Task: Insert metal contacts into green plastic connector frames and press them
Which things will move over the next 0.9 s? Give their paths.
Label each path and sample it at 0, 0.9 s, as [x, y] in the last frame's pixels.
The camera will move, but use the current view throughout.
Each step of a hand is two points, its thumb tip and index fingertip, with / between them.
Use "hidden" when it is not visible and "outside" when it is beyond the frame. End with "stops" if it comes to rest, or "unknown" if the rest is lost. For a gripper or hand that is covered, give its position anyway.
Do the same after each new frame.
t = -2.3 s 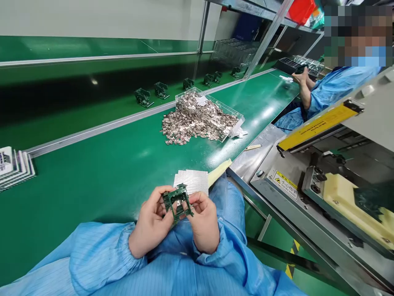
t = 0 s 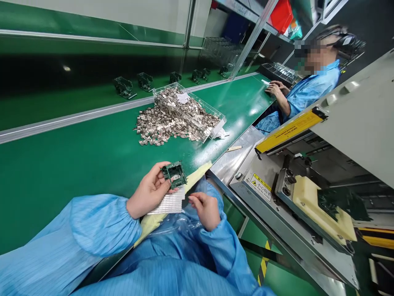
green plastic connector frame: [174, 174] [179, 184]
left hand: [175, 179]/[172, 167] [174, 188]/[176, 175]
right hand: [190, 196]/[187, 199] [179, 182]/[181, 188]

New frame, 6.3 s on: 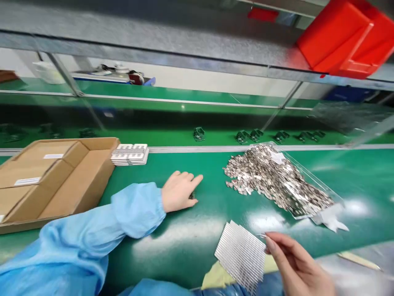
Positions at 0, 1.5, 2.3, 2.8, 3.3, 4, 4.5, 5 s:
green plastic connector frame: [191, 195] [219, 237] [242, 278] [260, 254] [262, 260] [260, 249] [260, 249] [265, 255]
left hand: [197, 203]/[202, 181] [217, 239]/[219, 226] [240, 284]/[241, 260] [261, 262]/[259, 240] [259, 262]/[262, 247] [262, 255]/[259, 237] [256, 249]/[257, 233] [257, 254]/[261, 240]
right hand: [268, 246]/[265, 240] [226, 241]/[225, 243] [250, 285]/outside outside [258, 290]/[245, 293] [241, 278]/outside [283, 282]/[282, 276] [265, 252]/[266, 261]

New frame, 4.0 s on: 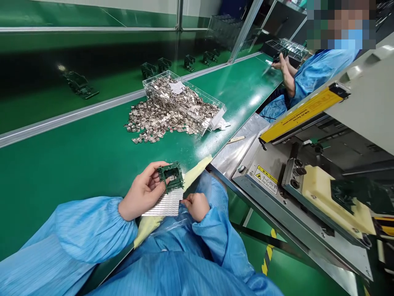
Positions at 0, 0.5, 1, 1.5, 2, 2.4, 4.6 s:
green plastic connector frame: [344, 196] [344, 196] [344, 196] [344, 196] [370, 192] [237, 192] [12, 83]
green plastic connector frame: [171, 177] [168, 177] [170, 179] [224, 221] outside [372, 203] hidden
left hand: [171, 180]/[169, 168] [164, 181]/[164, 166] [162, 185]/[165, 171] [205, 214]/[217, 184] outside/[381, 180] [249, 202]/[250, 180] unknown
right hand: [180, 198]/[185, 207] [186, 187]/[184, 185] [168, 178]/[173, 183] [236, 266]/[239, 201] outside [377, 213]/[385, 192] [132, 127]/[129, 130]

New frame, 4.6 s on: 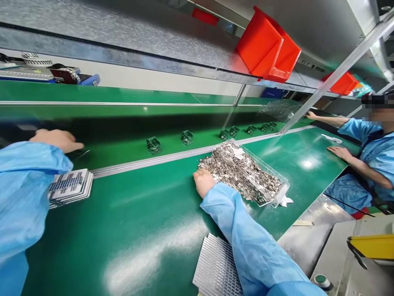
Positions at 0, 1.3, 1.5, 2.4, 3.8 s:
green plastic connector frame: hidden [186, 213] [192, 217] [200, 233] [201, 245]
right hand: [197, 179]/[194, 180] [214, 215]/[213, 219] [213, 216]/[215, 216] [205, 237]/[204, 244] [204, 247]/[213, 251]

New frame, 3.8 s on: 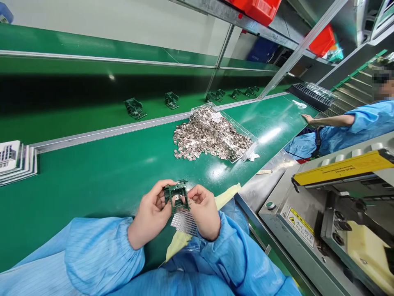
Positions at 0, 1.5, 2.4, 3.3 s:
green plastic connector frame: [177, 197] [215, 193] [216, 203] outside
left hand: [179, 199]/[176, 186] [221, 203]/[212, 187] [211, 205]/[213, 191] [341, 264]/[336, 238]
right hand: [178, 198]/[189, 200] [207, 220]/[209, 230] [215, 202]/[214, 204] outside

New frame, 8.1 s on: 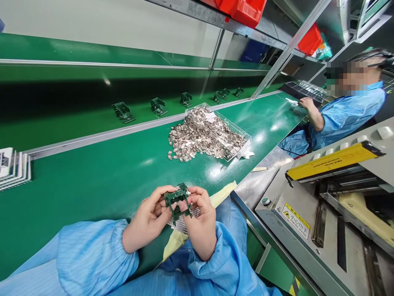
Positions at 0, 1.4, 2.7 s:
green plastic connector frame: [179, 202] [208, 199] [192, 199]
left hand: [175, 207]/[176, 192] [207, 204]/[206, 190] [188, 205]/[188, 190]
right hand: [182, 203]/[182, 206] [206, 223]/[200, 229] [198, 204]/[196, 203]

